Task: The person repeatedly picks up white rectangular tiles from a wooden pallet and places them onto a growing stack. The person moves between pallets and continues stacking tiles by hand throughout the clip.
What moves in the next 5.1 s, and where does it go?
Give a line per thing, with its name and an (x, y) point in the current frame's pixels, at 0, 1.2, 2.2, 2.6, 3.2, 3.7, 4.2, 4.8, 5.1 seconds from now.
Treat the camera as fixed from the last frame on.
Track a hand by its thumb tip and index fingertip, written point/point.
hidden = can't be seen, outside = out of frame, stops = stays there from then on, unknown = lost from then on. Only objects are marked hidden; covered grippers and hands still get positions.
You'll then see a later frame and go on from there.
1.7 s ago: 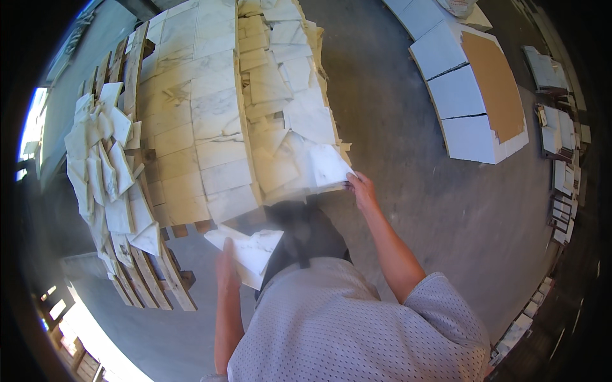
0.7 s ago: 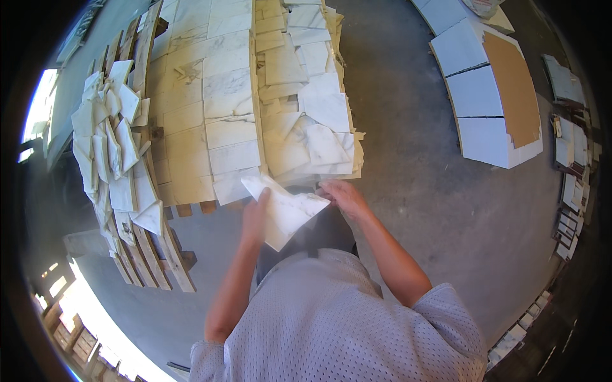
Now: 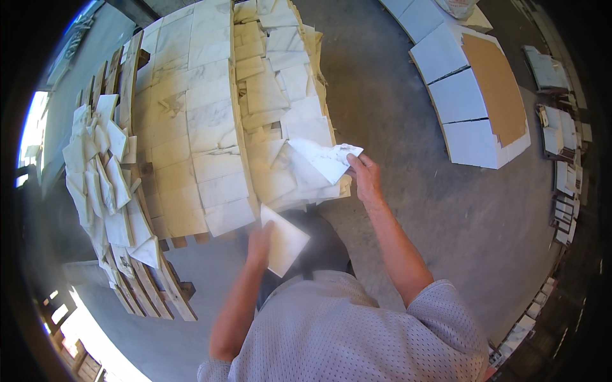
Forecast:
triangular veined marble tile: (327, 159) (305, 127) stops
angular plain white tile: (284, 241) (289, 169) (256, 129) stops
pointed white marble tile: hidden hidden hidden (77, 200) (77, 200) (83, 193) (85, 198) (94, 251) (136, 228)
left hand: (270, 223)/(274, 228) (266, 205)/(270, 209) (252, 250)/(259, 252) (195, 260)/(204, 256) (93, 220)/(92, 223) (82, 180)/(83, 184) (81, 195)/(89, 193) (95, 248)/(101, 233) (130, 235)/(135, 218)
right hand: (349, 155)/(344, 150) (301, 170)/(298, 165) (270, 154)/(269, 154) (284, 177)/(283, 174) (151, 174)/(155, 162) (93, 176)/(97, 155) (96, 172)/(98, 152) (119, 245)/(120, 225) (183, 243)/(179, 234)

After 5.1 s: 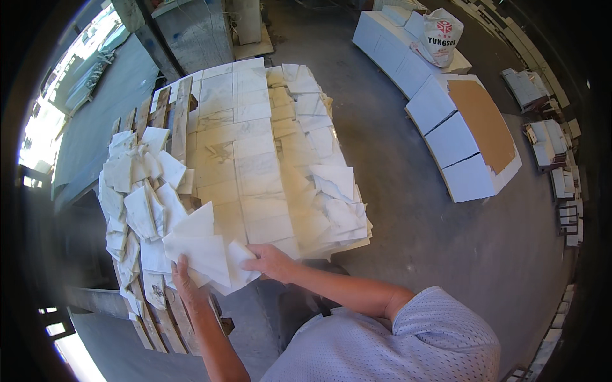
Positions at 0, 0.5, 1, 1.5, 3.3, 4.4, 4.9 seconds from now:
small rectangular white tile: (241, 265) (342, 163) (325, 158) stops
pointed white marble tile: (199, 246) (288, 241) (298, 245) (299, 223) hidden hidden hidden
irregular white marble tile: hidden hidden hidden hidden (293, 217) (290, 216) (320, 155)
oblong white marble tile: hidden hidden hidden hidden (274, 226) (271, 219) (288, 219)
left hand: (181, 257)/(184, 244) (274, 244)/(268, 238) (284, 244)/(280, 239) (286, 225)/(282, 220) (283, 232)/(281, 227) (276, 230)/(278, 224) (277, 229)/(281, 224)
right hand: (244, 265)/(237, 260) (352, 163)/(350, 160) (340, 159)/(344, 154) (309, 220)/(310, 214) (309, 190)/(308, 192) (304, 203)/(304, 207) (333, 147)/(332, 147)

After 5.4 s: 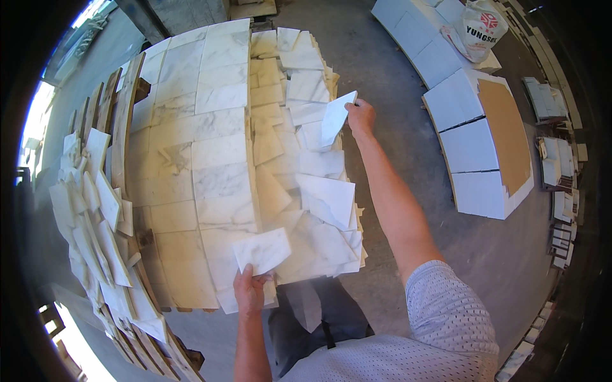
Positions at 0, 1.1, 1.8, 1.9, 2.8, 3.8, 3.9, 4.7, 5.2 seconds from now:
irregular white marble tile: (337, 118) (315, 123) stops
oblong white marble tile: (262, 251) (265, 250) (345, 240) (348, 236) (341, 268) (289, 214) stops
large grey-veined marble tile: hidden hidden hidden hidden hidden hidden hidden (136, 239) (132, 259)
left hand: (247, 265)/(253, 255) (253, 266)/(257, 258) (240, 265)/(222, 254) (240, 264)/(222, 254) (239, 262)/(221, 252) (240, 260)/(222, 251) (242, 261)/(223, 251) (99, 253)/(98, 259) (100, 236)/(105, 234)
right hand: (347, 105)/(349, 106) (303, 182)/(306, 175) (364, 245)/(362, 240) (368, 243)/(366, 237) (354, 277)/(354, 269) (307, 227)/(310, 216) (303, 240)/(305, 229) (116, 235)/(132, 225) (114, 258)/(115, 241)

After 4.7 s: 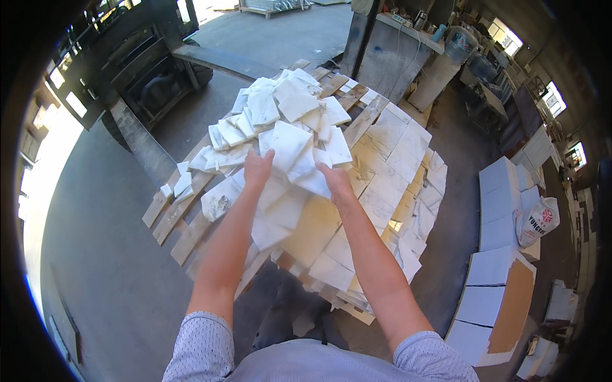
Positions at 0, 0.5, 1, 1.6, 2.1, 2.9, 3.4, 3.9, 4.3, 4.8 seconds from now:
large grey-veined marble tile: (314, 180) (306, 182) (316, 218) (366, 267) (418, 296) (421, 294) (435, 304) (414, 282) (419, 284) (419, 284)
grey-patched white tile piece: hidden hidden hidden hidden hidden hidden hidden hidden (349, 305) (363, 297)
tapered white marble tile: (285, 145) (289, 148) (290, 188) (305, 241) (332, 280) (329, 289) (325, 294) (326, 303) (328, 299) (334, 293)
left hand: (272, 152)/(252, 151) (284, 147)/(275, 149) (281, 191)/(262, 196) (296, 237)/(291, 236) (322, 277)/(321, 271) (321, 288)/(320, 279) (315, 294)/(316, 286) (314, 305)/(314, 297) (319, 301)/(319, 292) (324, 294)/(324, 286)
right hand: (317, 164)/(320, 171) (306, 171)/(309, 165) (311, 215)/(311, 209) (335, 270)/(334, 260) (377, 307)/(367, 306) (396, 305)/(391, 302) (410, 305)/(408, 302) (402, 284)/(407, 288) (391, 300)/(398, 302) (364, 310)/(356, 305)

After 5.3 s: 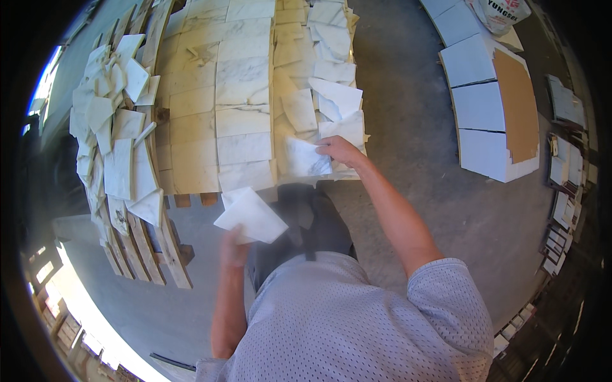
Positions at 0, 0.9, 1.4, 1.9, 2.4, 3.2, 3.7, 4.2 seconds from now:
tapered white marble tile: (251, 216) (272, 203) (319, 154) (298, 111) stops
small squarish white tile: (232, 198) (267, 181) (283, 198) (275, 202) (310, 164) (342, 97) (337, 96) (337, 96)
square white marble tile: (119, 169) (119, 169) (119, 169) (119, 169) (119, 169) (119, 169) (119, 169) (133, 160)
left hand: (240, 226)/(240, 212) (262, 209)/(265, 197) (273, 209)/(275, 193) (265, 214)/(267, 200) (277, 181)/(283, 177) (258, 210)/(266, 208) (172, 206)/(178, 198) (125, 168)/(117, 176)
right hand: (318, 151)/(315, 146) (298, 209)/(297, 194) (333, 160)/(326, 154) (319, 125)/(323, 123) (323, 160)/(319, 157) (350, 104)/(361, 100) (302, 137)/(305, 130) (167, 178)/(177, 168)

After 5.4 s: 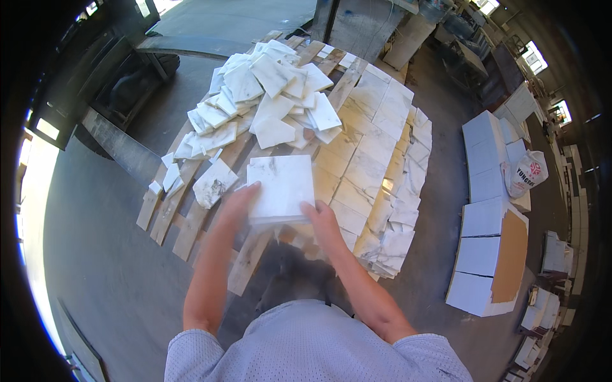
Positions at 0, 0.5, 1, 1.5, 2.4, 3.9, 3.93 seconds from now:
square white marble tile: (280, 187) (338, 220) (406, 213) (404, 191) (410, 188) (347, 205) (346, 206)
square white marble tile: (279, 221) (349, 252) (354, 220) (353, 228) (352, 211) hidden hidden
left hand: (255, 183)/(260, 187) (308, 216)/(318, 218) (336, 218)/(336, 213) (336, 232)/(333, 228) (342, 217)/(335, 213) (328, 235)/(326, 225) (328, 236)/(326, 226)
right hand: (303, 205)/(302, 204) (371, 236)/(357, 233) (418, 220)/(414, 218) (418, 197)/(425, 193) (415, 193)/(418, 192) (335, 213)/(346, 205) (336, 212)/(346, 206)

